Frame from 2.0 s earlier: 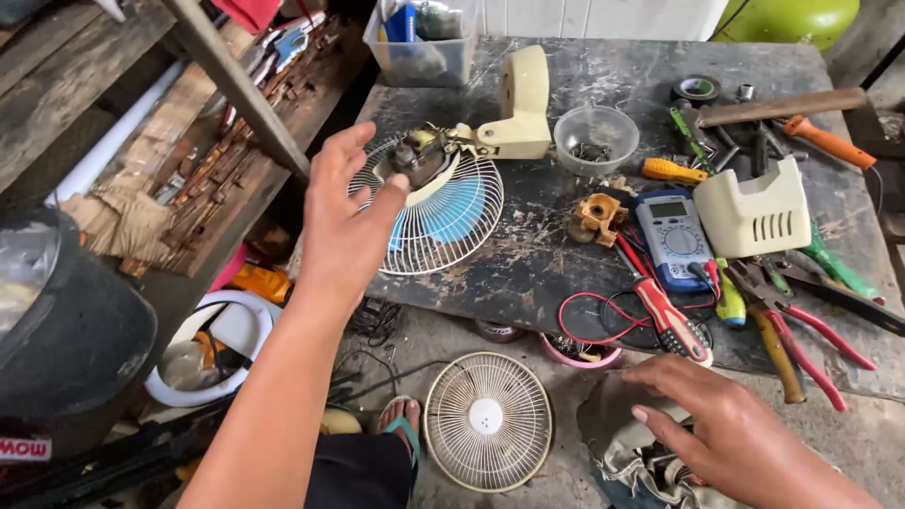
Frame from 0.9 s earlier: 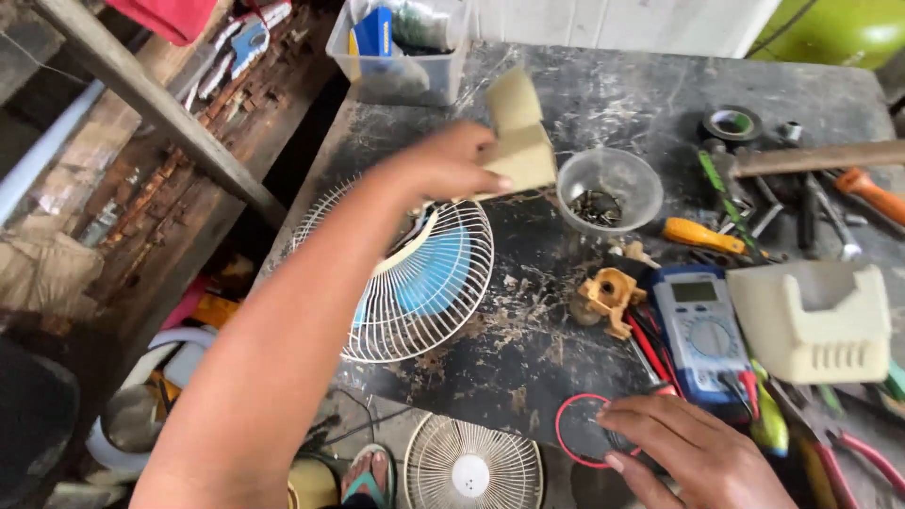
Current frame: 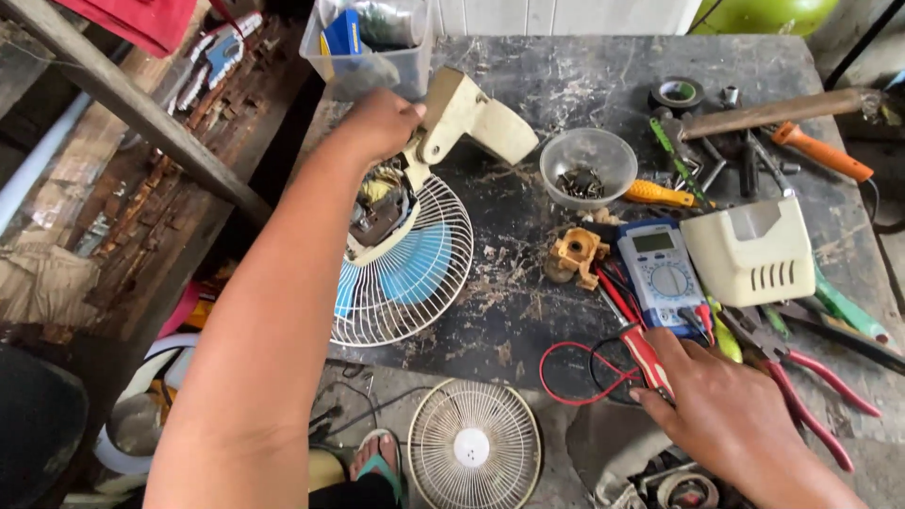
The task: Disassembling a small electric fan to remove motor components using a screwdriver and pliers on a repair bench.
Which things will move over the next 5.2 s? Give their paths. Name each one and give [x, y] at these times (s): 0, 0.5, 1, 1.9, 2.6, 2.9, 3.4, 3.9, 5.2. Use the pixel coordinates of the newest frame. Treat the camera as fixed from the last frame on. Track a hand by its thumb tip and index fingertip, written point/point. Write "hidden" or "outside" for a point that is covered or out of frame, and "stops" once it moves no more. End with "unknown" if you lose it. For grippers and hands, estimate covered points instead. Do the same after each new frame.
red and white handled screwdriver: [643, 356] [679, 344] [590, 284] [520, 215] [519, 216] [512, 214] [509, 217] [516, 216] [518, 206]
left hand: [425, 106]/[414, 118] [432, 114]/[399, 140] [431, 116]/[423, 145] [432, 115]/[404, 146] [431, 115]/[401, 145] [429, 117]/[398, 144] [435, 114]/[410, 140] [435, 120]/[434, 135] [429, 122]/[421, 152]
right hand: [639, 397]/[651, 337] [695, 381]/[695, 343] [577, 317]/[588, 293] [518, 228]/[523, 222] [517, 229]/[528, 219] [517, 224]/[517, 231] [509, 239]/[515, 218] [513, 237]/[518, 208] [537, 217]/[553, 213]

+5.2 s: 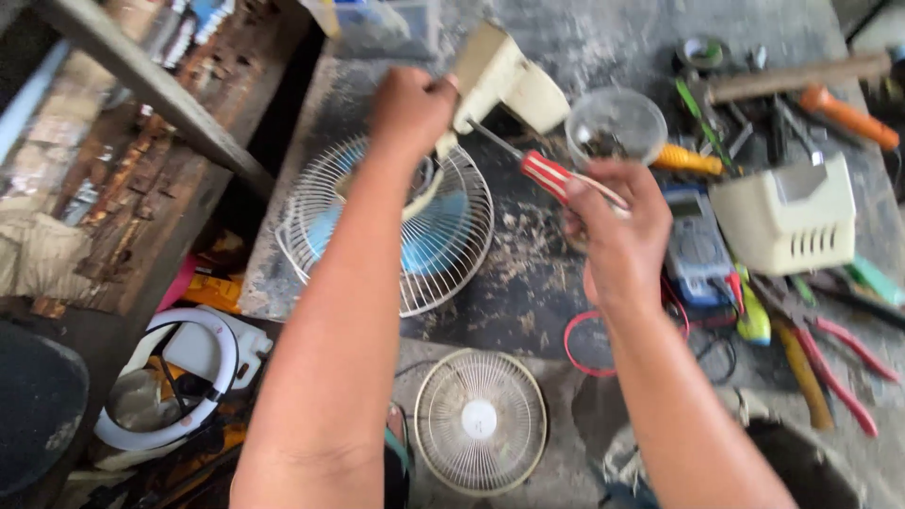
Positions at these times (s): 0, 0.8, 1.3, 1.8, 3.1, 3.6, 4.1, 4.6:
red and white handled screwdriver: [544, 173] [535, 182] [543, 187] [538, 191] stops
right hand: [574, 181]/[591, 177] [558, 211]/[571, 190] [587, 211]/[579, 196] [550, 220]/[563, 196] [556, 222]/[560, 205] [550, 216]/[562, 199] [571, 218]/[586, 188] [551, 216]/[561, 200]

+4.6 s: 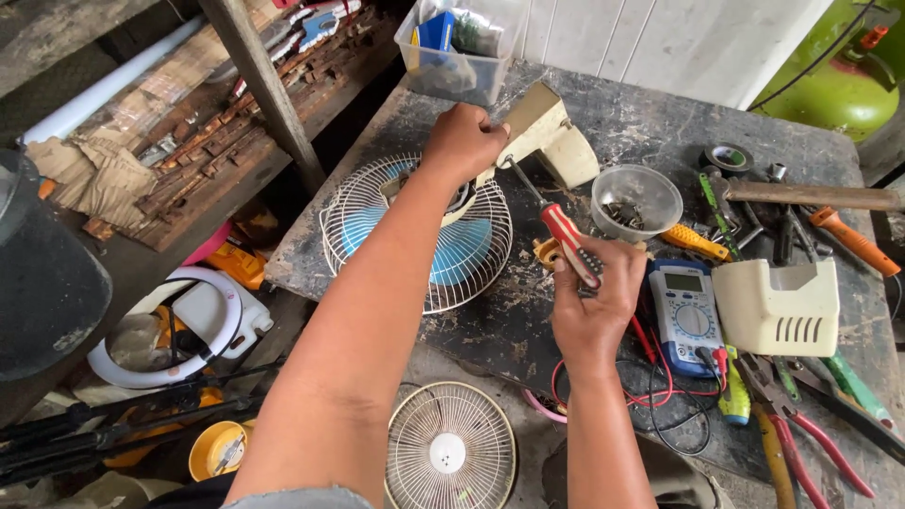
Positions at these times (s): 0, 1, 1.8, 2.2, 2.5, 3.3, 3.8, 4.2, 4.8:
fan head with wire grille and blue blades: [441, 226] [443, 227] [414, 227] [410, 230] stops
right hand: [570, 252]/[582, 238] [595, 251]/[615, 234] [600, 257]/[593, 254] [589, 258]/[585, 255] [580, 255]/[597, 247] [574, 258]/[606, 240] [602, 257]/[596, 250] [606, 256]/[599, 249] [567, 263]/[584, 245]

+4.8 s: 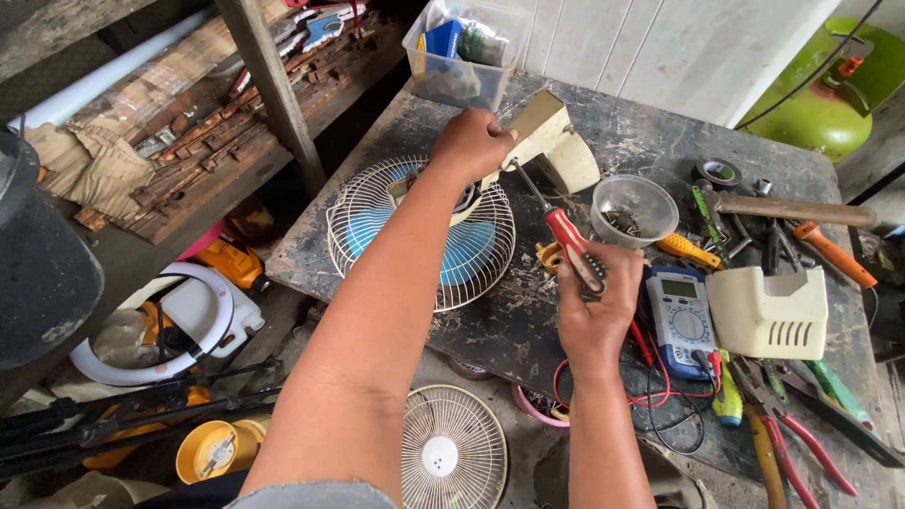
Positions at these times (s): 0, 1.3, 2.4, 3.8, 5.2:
red and white handled screwdriver: [566, 233] [565, 234] [573, 238] [559, 285] [556, 287]
right hand: [573, 263]/[590, 246] [577, 247]/[575, 243] [567, 265]/[586, 226] [557, 284]/[568, 273] [531, 180]/[526, 174]

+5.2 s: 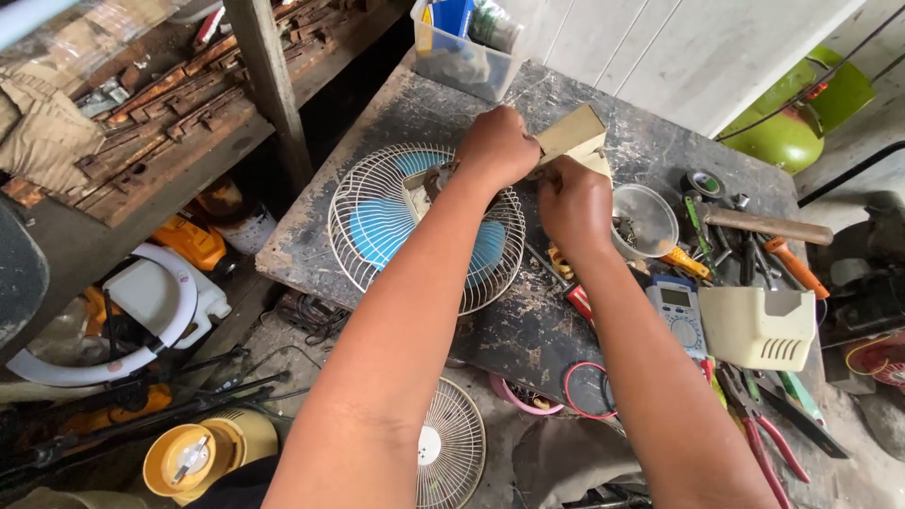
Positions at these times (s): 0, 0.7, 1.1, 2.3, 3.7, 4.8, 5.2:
cream plastic fan mounting bracket: [575, 141] [578, 146] [578, 146] [586, 151] [585, 152] [556, 167] [587, 151]
left hand: [531, 144]/[520, 158] [532, 143]/[523, 157] [534, 143]/[523, 156] [553, 142]/[535, 147] [560, 148]/[536, 149] [538, 149]/[519, 157] [564, 155]/[525, 150]
right hand: [552, 183]/[545, 176] [545, 170]/[531, 190] [550, 180]/[542, 185] [544, 190]/[548, 186] [546, 183]/[541, 193] [539, 190]/[542, 132] [551, 188]/[553, 195]

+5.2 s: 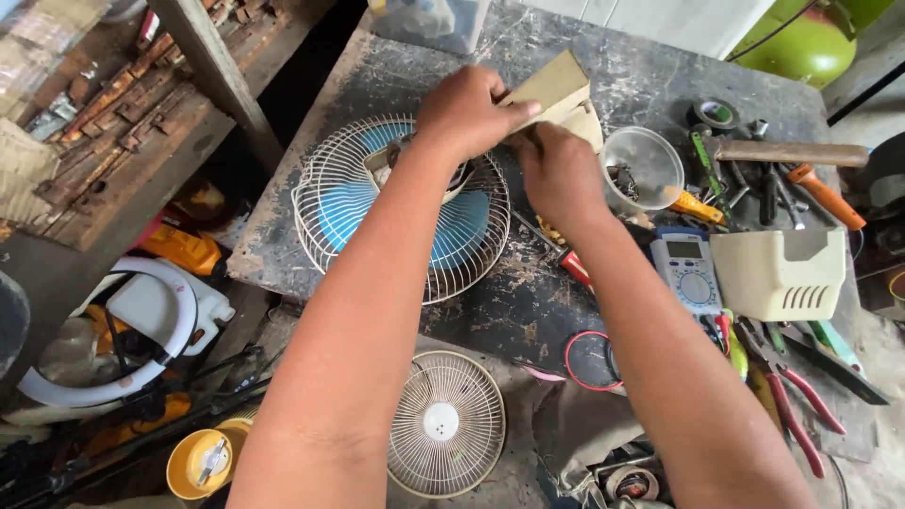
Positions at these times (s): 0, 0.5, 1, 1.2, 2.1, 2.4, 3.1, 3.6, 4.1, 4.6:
cream plastic fan mounting bracket: [560, 99] [563, 100] [562, 99] [558, 96] [561, 95] [560, 99] [556, 95] [525, 80] [538, 118] [535, 115]
left hand: [536, 107]/[488, 108] [542, 120]/[505, 126] [539, 114]/[497, 125] [541, 113]/[504, 95] [528, 95]/[506, 96] [524, 96]/[500, 95] [517, 116]/[508, 72] [489, 130]/[490, 52] [494, 171]/[503, 110] [484, 189]/[483, 124]
right hand: [529, 146]/[533, 154] [528, 149]/[536, 170] [526, 147]/[532, 157] [524, 141]/[512, 155] [539, 156]/[535, 152] [524, 136]/[516, 153] [521, 140]/[515, 146] [492, 143]/[496, 135] [537, 128]/[550, 129] [552, 111]/[556, 123]

